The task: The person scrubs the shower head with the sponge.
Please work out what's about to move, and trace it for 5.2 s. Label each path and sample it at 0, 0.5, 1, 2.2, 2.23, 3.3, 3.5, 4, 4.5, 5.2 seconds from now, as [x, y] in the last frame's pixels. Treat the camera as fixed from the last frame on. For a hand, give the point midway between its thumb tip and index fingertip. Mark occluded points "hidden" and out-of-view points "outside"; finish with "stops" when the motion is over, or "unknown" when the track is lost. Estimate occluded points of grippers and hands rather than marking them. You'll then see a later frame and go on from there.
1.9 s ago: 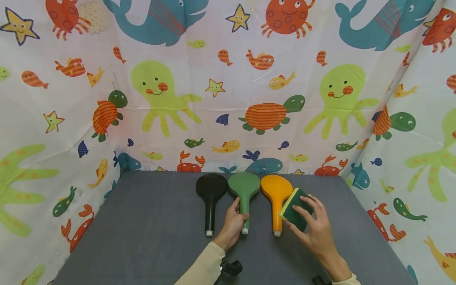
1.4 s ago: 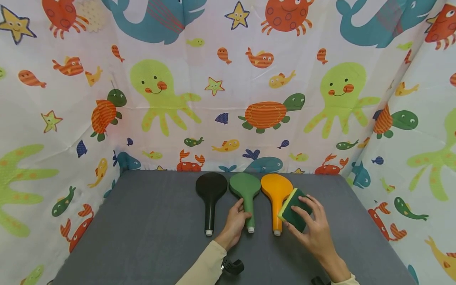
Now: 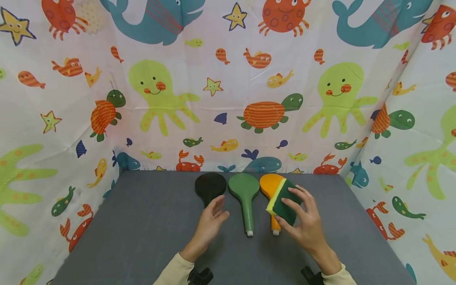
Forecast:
black shower head: [210, 191] [210, 191] [210, 191] [209, 195] [209, 195] [210, 195] [209, 191] [215, 181] [221, 175] [234, 171]
green and yellow sponge: [284, 200] [277, 199] [268, 200] [264, 202] [264, 202] [268, 202] [267, 202] [265, 200] [259, 195] [248, 190]
left hand: [229, 202] [213, 200] [207, 205] [211, 207] [211, 207] [210, 208] [209, 206] [212, 202] [216, 199] [226, 201]
right hand: [280, 207] [274, 204] [265, 206] [260, 207] [260, 207] [264, 206] [263, 206] [262, 205] [256, 202] [244, 196]

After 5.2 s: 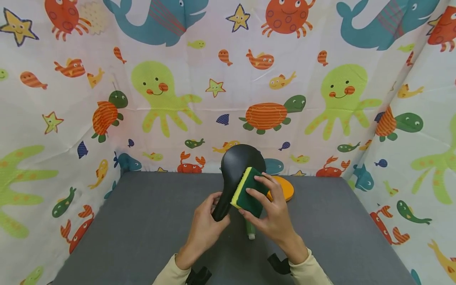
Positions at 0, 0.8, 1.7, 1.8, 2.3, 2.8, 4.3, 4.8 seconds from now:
black shower head: [237, 173] [240, 175] [237, 183] [238, 183] [237, 180] [236, 179] [239, 186] [237, 179]
green and yellow sponge: [250, 192] [252, 193] [270, 187] [270, 187] [261, 189] [251, 197] [270, 188] [260, 189]
right hand: [246, 199] [246, 202] [265, 192] [265, 192] [256, 195] [246, 204] [267, 194] [256, 196]

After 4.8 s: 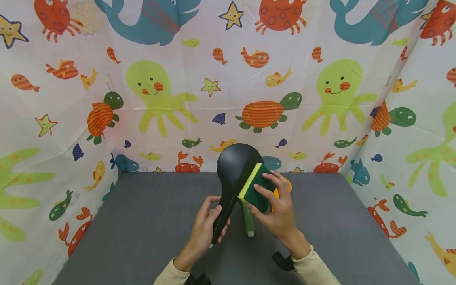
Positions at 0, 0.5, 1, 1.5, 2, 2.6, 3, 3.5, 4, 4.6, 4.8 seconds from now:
black shower head: [234, 177] [233, 174] [234, 172] [234, 172] [231, 171] [229, 173] [230, 174] [230, 173] [227, 170] [231, 173] [233, 173]
green and yellow sponge: [257, 187] [245, 194] [244, 198] [240, 205] [236, 214] [239, 209] [241, 201] [239, 208] [235, 215] [239, 211] [243, 207]
left hand: [226, 200] [227, 195] [229, 196] [229, 195] [229, 192] [228, 195] [229, 197] [229, 194] [226, 191] [228, 197] [230, 199]
right hand: [253, 194] [241, 202] [239, 207] [237, 214] [232, 224] [234, 218] [237, 211] [234, 218] [230, 226] [234, 222] [238, 218]

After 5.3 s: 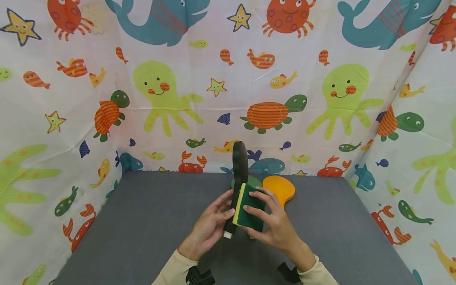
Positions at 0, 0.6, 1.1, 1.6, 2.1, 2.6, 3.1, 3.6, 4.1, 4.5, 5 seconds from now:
black shower head: [240, 175] [235, 173] [232, 171] [235, 169] [237, 164] [237, 159] stops
green and yellow sponge: [249, 207] [244, 215] [242, 217] [246, 209] [248, 199] [245, 203] [244, 204] [242, 206] [242, 205] [243, 204] [246, 201]
left hand: [236, 199] [234, 197] [231, 193] [233, 197] [233, 191] [234, 184] [233, 184] [231, 185] stops
right hand: [245, 217] [241, 225] [238, 228] [241, 218] [243, 209] [240, 211] [239, 213] [238, 214] [238, 214] [240, 214] [243, 209]

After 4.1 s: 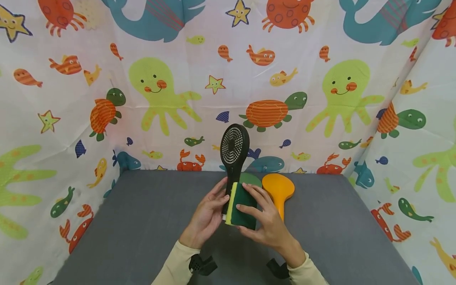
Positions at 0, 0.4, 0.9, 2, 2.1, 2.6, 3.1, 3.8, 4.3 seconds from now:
black shower head: [234, 158] [235, 158] [238, 159] [246, 164] [245, 165] [242, 162] [241, 162] [252, 166] [253, 170]
green and yellow sponge: [242, 205] [244, 204] [246, 201] [254, 196] [253, 196] [244, 203] [245, 204] [257, 196] [264, 193]
left hand: [231, 185] [231, 187] [232, 187] [237, 193] [237, 193] [233, 188] [234, 190] [239, 195] [239, 196]
right hand: [238, 215] [240, 214] [243, 209] [251, 204] [250, 204] [241, 211] [241, 213] [253, 205] [260, 201]

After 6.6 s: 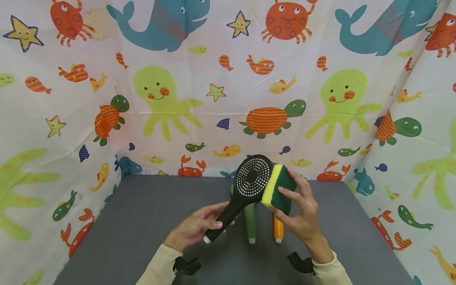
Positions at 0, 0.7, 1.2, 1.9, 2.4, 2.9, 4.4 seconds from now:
black shower head: [247, 188] [245, 187] [242, 190] [237, 197] [237, 198] [238, 186] [236, 170]
green and yellow sponge: [279, 189] [276, 191] [273, 196] [275, 196] [277, 192] [272, 186] [247, 206]
left hand: [231, 211] [228, 211] [226, 214] [219, 220] [218, 220] [223, 211] [230, 201]
right hand: [277, 198] [275, 200] [273, 204] [273, 202] [275, 195] [269, 192] [243, 215]

